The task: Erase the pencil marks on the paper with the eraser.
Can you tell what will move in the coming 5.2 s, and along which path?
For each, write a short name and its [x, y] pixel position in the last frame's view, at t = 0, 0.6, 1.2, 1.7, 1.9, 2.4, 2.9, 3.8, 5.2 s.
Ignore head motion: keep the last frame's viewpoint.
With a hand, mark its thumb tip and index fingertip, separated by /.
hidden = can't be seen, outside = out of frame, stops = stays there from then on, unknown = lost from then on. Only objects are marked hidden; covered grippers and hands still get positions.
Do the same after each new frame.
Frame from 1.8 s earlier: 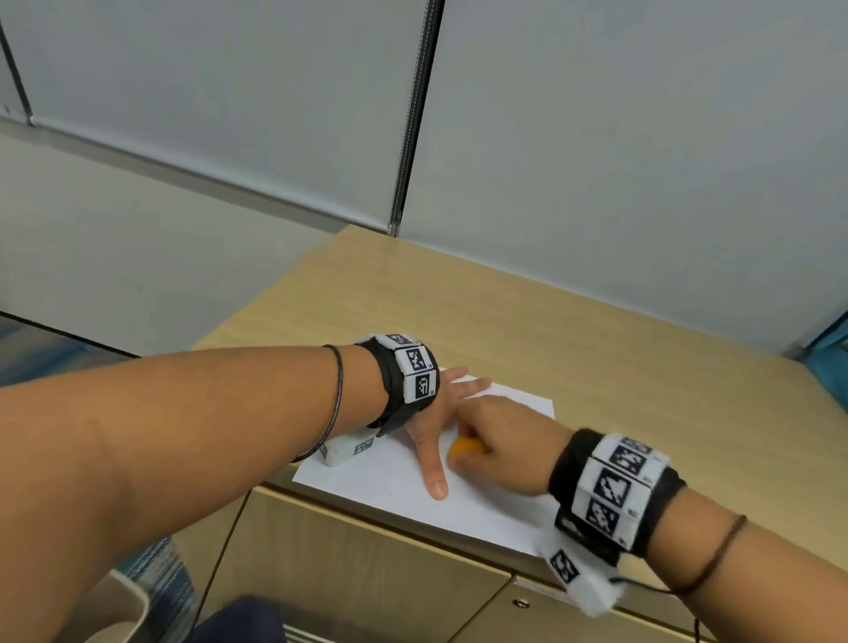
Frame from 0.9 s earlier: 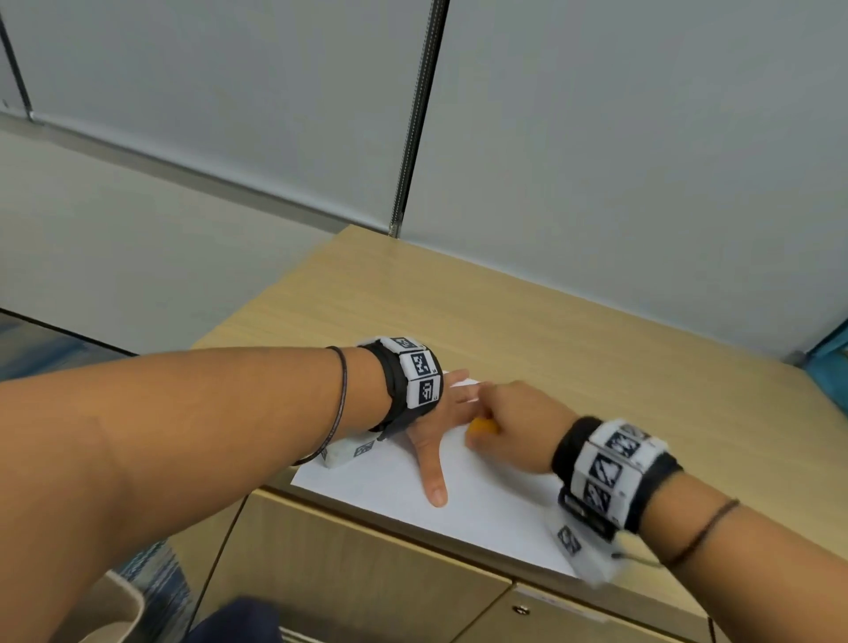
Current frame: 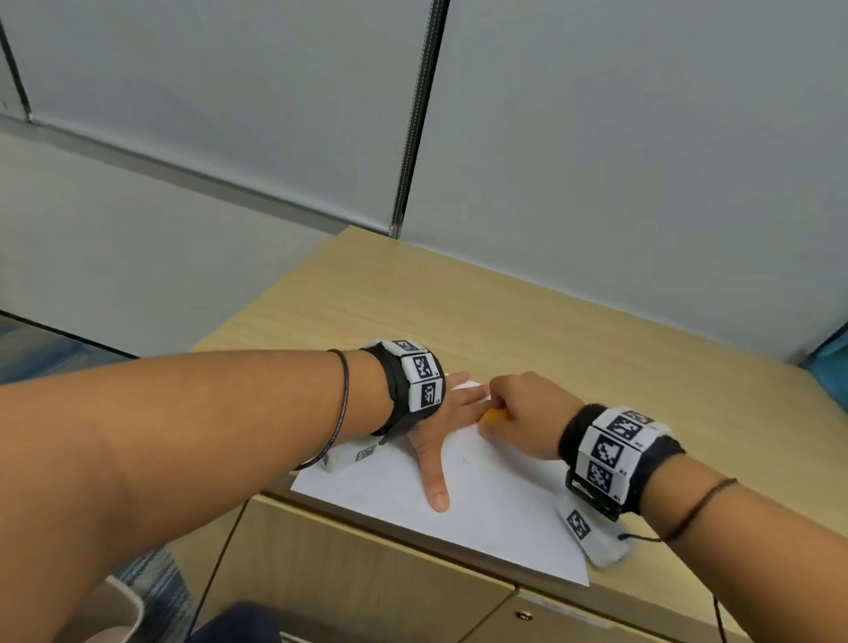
orange eraser: [494, 418] [498, 424] [526, 404] [514, 414] [518, 410] [528, 426] [526, 427] [516, 413] [461, 437]
white sheet of paper: [447, 471] [447, 471] [447, 471] [447, 471] [447, 471] [447, 471] [452, 454] [443, 446] [444, 452]
left hand: [438, 499]/[496, 400] [436, 501]/[498, 402] [440, 501]/[498, 399] [438, 502]/[496, 400] [439, 503]/[497, 400] [442, 509]/[496, 409] [469, 505]/[473, 409] [413, 477]/[465, 388] [419, 473]/[476, 401]
right hand: [484, 421]/[493, 418] [485, 428]/[497, 423] [506, 404]/[527, 405] [499, 421]/[517, 421] [501, 416]/[519, 415] [515, 433]/[526, 432] [514, 435]/[526, 433] [502, 425]/[513, 419] [451, 445]/[468, 442]

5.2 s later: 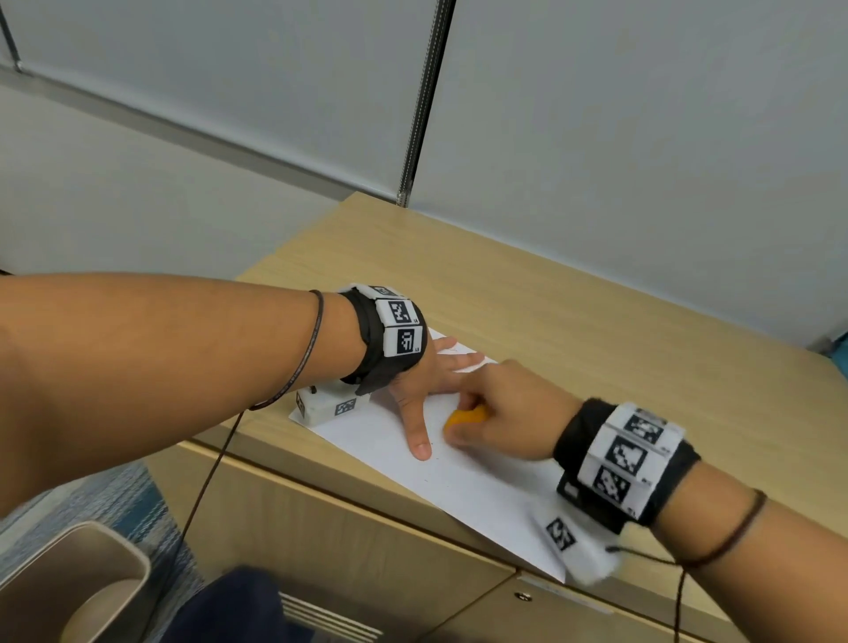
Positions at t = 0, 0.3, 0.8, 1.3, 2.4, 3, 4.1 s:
orange eraser: [466, 418] [450, 427] [489, 387] [486, 395] [452, 417] [474, 403] [465, 409]
right hand: [455, 425]/[473, 423] [436, 441]/[454, 429] [474, 395]/[493, 396] [471, 404]/[487, 404] [449, 427]/[463, 425] [464, 411]/[478, 412] [449, 422]/[467, 418]

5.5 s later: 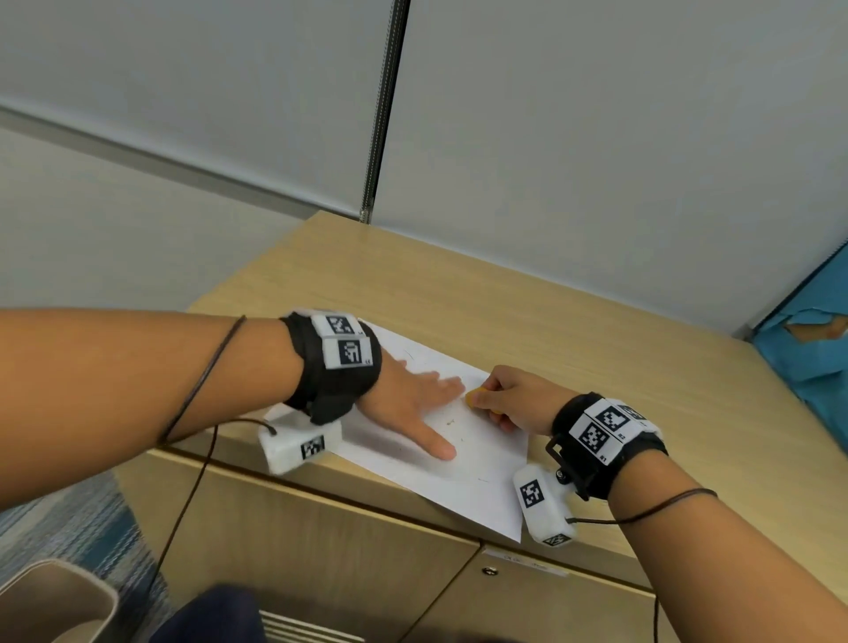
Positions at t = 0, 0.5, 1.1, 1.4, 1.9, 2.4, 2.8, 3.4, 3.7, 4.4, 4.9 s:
orange eraser: [473, 396] [470, 397] [470, 399] [469, 399] [469, 397] [435, 388] [437, 390] [425, 386] [439, 375] [418, 390] [426, 382]
left hand: [452, 452]/[460, 380] [429, 505]/[452, 411] [392, 478]/[405, 380] [378, 529]/[398, 408] [368, 428]/[422, 352] [376, 425]/[424, 360] [377, 435]/[436, 367] stops
right hand: [470, 396]/[487, 414] [468, 396]/[485, 412] [469, 396]/[486, 411] [468, 395]/[485, 413] [466, 398]/[484, 407] [423, 395]/[437, 385] [426, 393]/[439, 388] [419, 387]/[426, 382] [431, 378]/[443, 378] [412, 393]/[422, 388] [415, 387]/[432, 387]

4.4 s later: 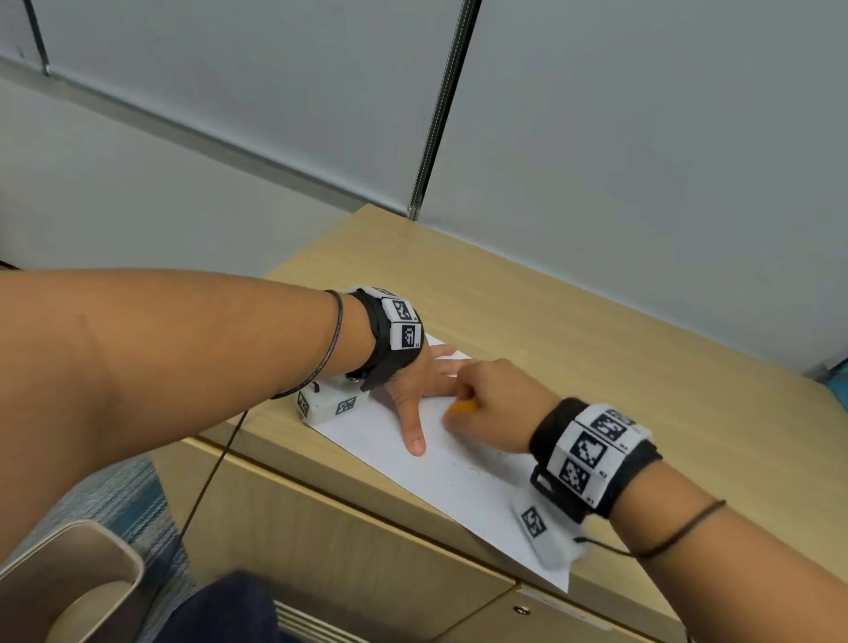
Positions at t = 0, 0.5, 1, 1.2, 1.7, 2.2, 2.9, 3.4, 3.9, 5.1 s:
orange eraser: [462, 407] [472, 399] [444, 425] [480, 394] [481, 406] [494, 383] [499, 392] [482, 386] [452, 404] [440, 403]
left hand: [413, 449]/[477, 377] [415, 454]/[477, 381] [414, 447]/[476, 376] [412, 455]/[477, 380] [410, 455]/[479, 381] [414, 450]/[481, 376] [404, 439]/[467, 370] stops
right hand: [456, 410]/[467, 405] [459, 404]/[477, 405] [437, 433]/[448, 425] [471, 400]/[486, 404] [464, 412]/[482, 411] [476, 392]/[496, 392] [481, 392]/[498, 396] [467, 389]/[480, 386] [447, 408]/[458, 402] [433, 405]/[434, 389]

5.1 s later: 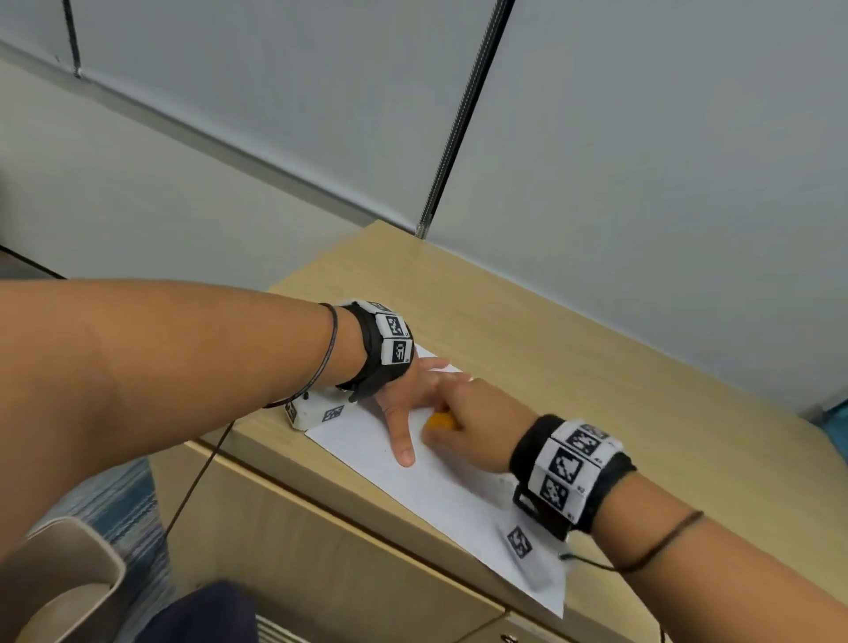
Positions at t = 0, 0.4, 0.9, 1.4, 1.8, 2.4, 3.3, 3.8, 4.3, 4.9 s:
orange eraser: [440, 422] [446, 421] [458, 415] [470, 409] [433, 440] [511, 419] [501, 414] [447, 420] [468, 392] [454, 400]
white sheet of paper: [444, 457] [444, 457] [444, 457] [444, 457] [444, 457] [444, 457] [470, 462] [461, 464] stops

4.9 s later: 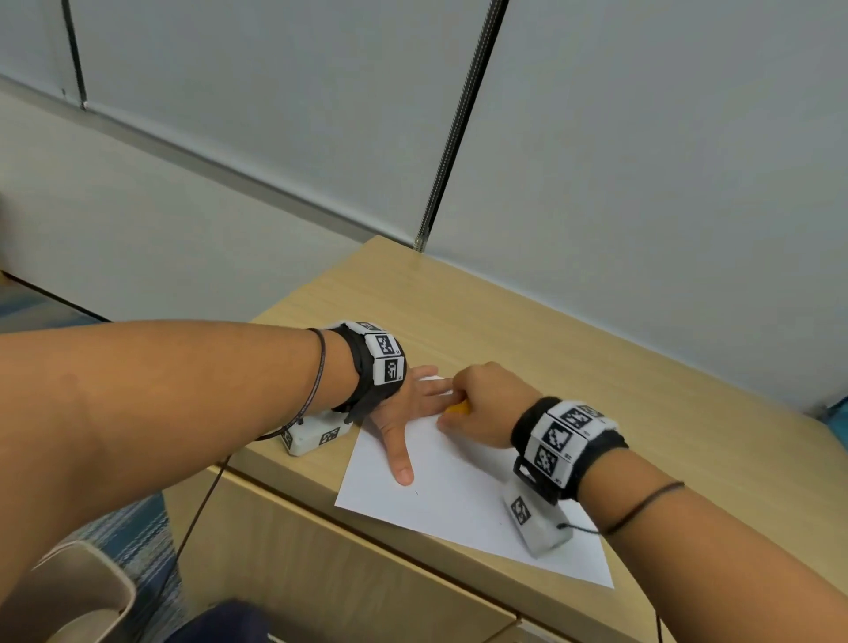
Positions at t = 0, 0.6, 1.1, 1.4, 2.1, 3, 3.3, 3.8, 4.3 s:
orange eraser: [457, 410] [456, 434] [441, 452] [436, 447] [440, 433] [467, 459] [494, 454] [555, 447] [541, 448]
left hand: [404, 476]/[460, 398] [402, 476]/[463, 395] [400, 477]/[462, 397] [400, 479]/[459, 399] [403, 478]/[455, 409] [403, 478]/[460, 389] [402, 477]/[460, 389] [402, 479]/[460, 391] [426, 566]/[490, 474]
right hand: [439, 418]/[459, 418] [437, 448]/[453, 437] [426, 465]/[447, 457] [424, 456]/[441, 453] [424, 447]/[444, 443] [447, 473]/[469, 463] [473, 464]/[496, 459] [548, 429]/[550, 450] [535, 432]/[549, 456]

